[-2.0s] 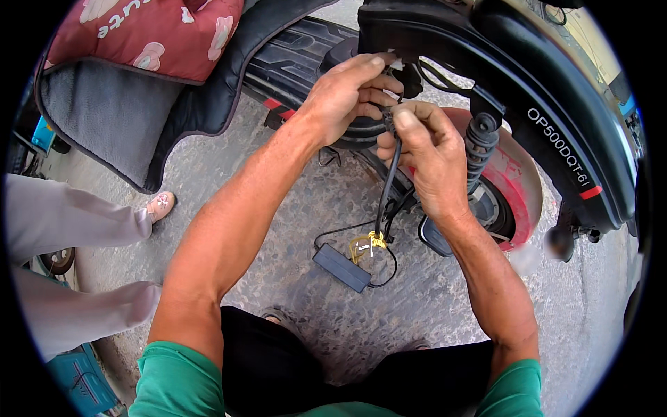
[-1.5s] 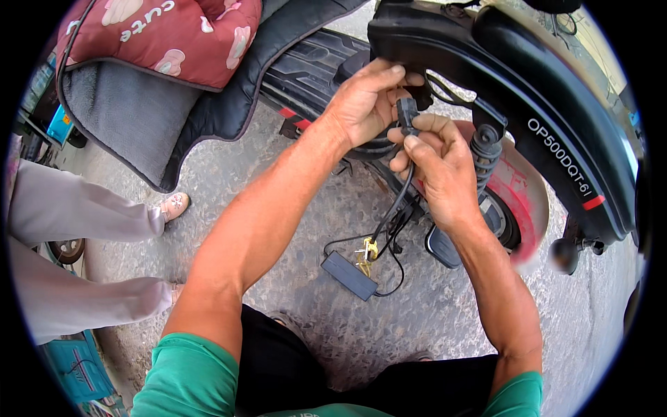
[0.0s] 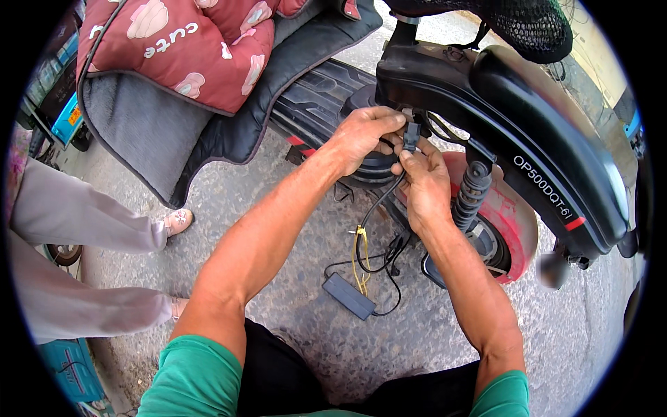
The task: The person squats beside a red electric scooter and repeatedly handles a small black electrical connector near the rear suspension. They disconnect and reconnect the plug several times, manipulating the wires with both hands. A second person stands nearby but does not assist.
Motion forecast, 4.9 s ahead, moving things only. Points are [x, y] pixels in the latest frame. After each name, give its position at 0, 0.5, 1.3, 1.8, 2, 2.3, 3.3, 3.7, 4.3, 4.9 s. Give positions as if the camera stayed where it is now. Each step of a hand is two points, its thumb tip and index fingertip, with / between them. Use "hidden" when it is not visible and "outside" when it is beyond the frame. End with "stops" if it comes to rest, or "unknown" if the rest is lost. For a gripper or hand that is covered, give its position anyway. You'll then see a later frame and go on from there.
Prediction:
black charger cable with plug: [411, 137] [413, 130] [400, 149] [397, 142] [399, 142] [398, 141] [395, 145] [395, 149] stops
left hand: [404, 120]/[407, 126] [407, 119]/[416, 119] [400, 158]/[404, 164] [388, 139]/[400, 140] [388, 138]/[403, 133] [386, 134]/[402, 130] [385, 133]/[389, 151] [392, 141]/[385, 157] [392, 144]/[387, 159] [389, 149]/[398, 143]
right hand: [405, 152]/[409, 142] [412, 144]/[396, 156] [405, 159]/[391, 178] [401, 152]/[389, 172] [405, 152]/[392, 171] [404, 153]/[391, 171] [400, 158]/[377, 173] [393, 163]/[382, 177] [388, 168]/[383, 185] [388, 172]/[381, 186]

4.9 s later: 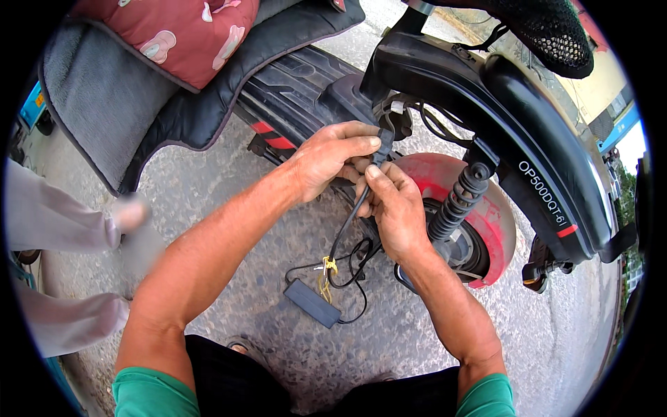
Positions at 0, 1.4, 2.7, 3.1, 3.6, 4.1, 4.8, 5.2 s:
black charger cable with plug: [382, 146] [381, 134] [434, 145] [383, 99] [422, 125] [395, 102] [415, 116] [393, 98]
left hand: [376, 142]/[382, 137] [365, 121]/[381, 122] [439, 176]/[444, 120] [382, 90]/[384, 86] [431, 153]/[434, 106] [404, 99]/[401, 84] [423, 141]/[426, 100] [402, 95]/[395, 72]
right hand: [373, 167]/[363, 182] [435, 134]/[421, 123] [429, 139]/[408, 131] [426, 143]/[409, 134] [432, 140]/[412, 133] [421, 141]/[404, 140] stops

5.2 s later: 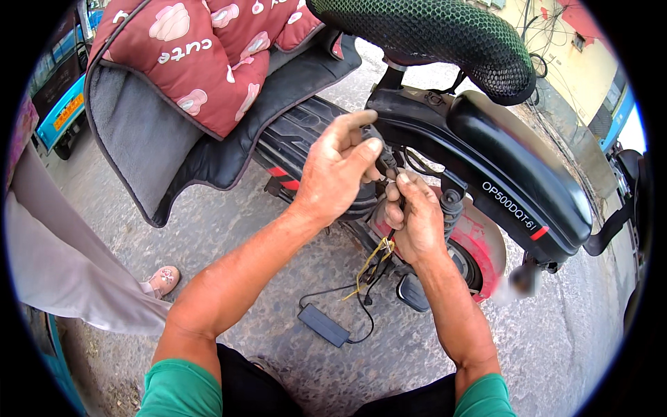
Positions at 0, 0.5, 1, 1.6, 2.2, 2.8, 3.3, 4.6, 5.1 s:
black charger cable with plug: [377, 146] [374, 150] [380, 177] [363, 212] [403, 240] [442, 139] [499, 151] [519, 166] [510, 167]
left hand: [381, 145]/[378, 125] [371, 145]/[369, 128] [434, 118]/[421, 93] [410, 113]/[413, 100] [409, 117]/[412, 103] unknown
right hand: [404, 175]/[393, 176] [408, 175]/[397, 174] [391, 184]/[378, 180] [379, 226]/[370, 222] [431, 256]/[434, 237] [462, 154]/[462, 124] [476, 108]/[473, 99] [487, 121]/[486, 109] [489, 117]/[485, 106]

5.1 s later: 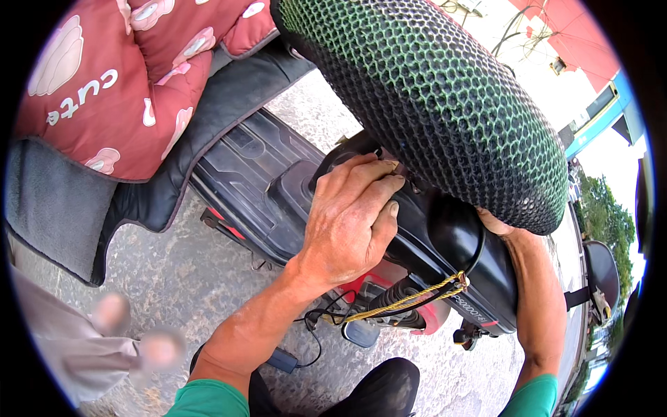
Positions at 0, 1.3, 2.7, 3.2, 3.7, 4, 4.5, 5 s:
black charger cable with plug: [479, 250] [479, 252] [479, 252] [482, 254] [479, 269] [475, 251] [472, 255] [471, 257]
right hand: [472, 192]/[469, 172] [469, 190]/[473, 171] [472, 198]/[474, 177] [475, 199]/[477, 178] [471, 194]/[473, 173] [480, 200]/[481, 179] [473, 197]/[474, 176] [469, 194]/[471, 174]

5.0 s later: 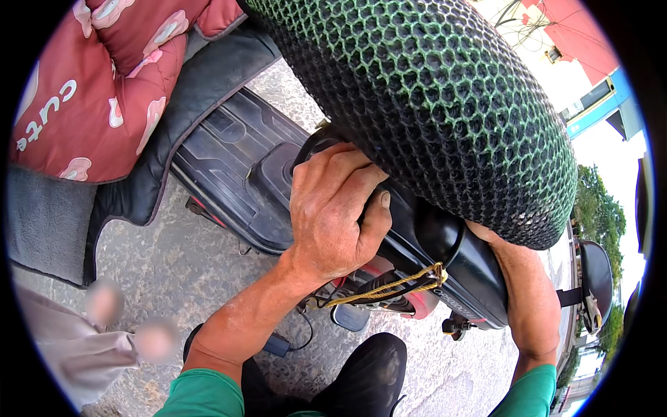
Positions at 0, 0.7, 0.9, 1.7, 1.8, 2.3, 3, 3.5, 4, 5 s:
black charger cable with plug: [457, 245] [440, 239] [428, 241] [368, 201] [374, 220] [278, 316] [323, 340] [305, 330] [342, 284] [421, 349]
left hand: [375, 199]/[378, 175] [368, 198]/[371, 179] [366, 195]/[368, 172] [357, 208]/[353, 168] [369, 245]/[366, 193] [282, 344]/[268, 291] [301, 360]/[303, 314] [274, 306]/[298, 317] [382, 247]/[369, 190] [405, 364]/[441, 360]
right hand: [458, 180]/[460, 159] [442, 173]/[442, 151] [432, 166]/[431, 143] [410, 216]/[404, 198] [411, 241]/[413, 220] [375, 322]/[362, 301] [377, 341]/[367, 326] [371, 329]/[359, 327] [389, 302]/[377, 300] [451, 346]/[405, 301]

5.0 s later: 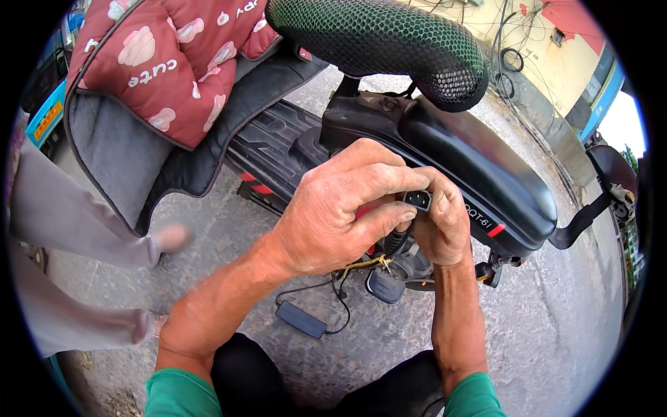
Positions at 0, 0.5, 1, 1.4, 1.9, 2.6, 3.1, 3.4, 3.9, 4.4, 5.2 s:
black charger cable with plug: [416, 200] [429, 205] [423, 202] [421, 202] [413, 200] [395, 278] [379, 291] [396, 259] [363, 232] [359, 226] [380, 210]
left hand: [403, 213]/[423, 179] [403, 212]/[417, 201] [400, 212]/[410, 200] [396, 210]/[409, 197] [394, 206]/[404, 194] [391, 191]/[371, 159] [374, 183]/[370, 161] [362, 203]/[364, 163] [363, 231]/[367, 220] [356, 228]/[366, 205] [368, 258]/[389, 225]
right hand: [445, 195]/[399, 176] [452, 210]/[409, 185] [444, 202]/[404, 183] [440, 198]/[403, 181] [426, 189]/[398, 179] [409, 279]/[393, 273] [387, 297]/[378, 284] [409, 256]/[385, 258] [393, 258]/[375, 248] [380, 261]/[371, 265] [396, 246]/[385, 246]

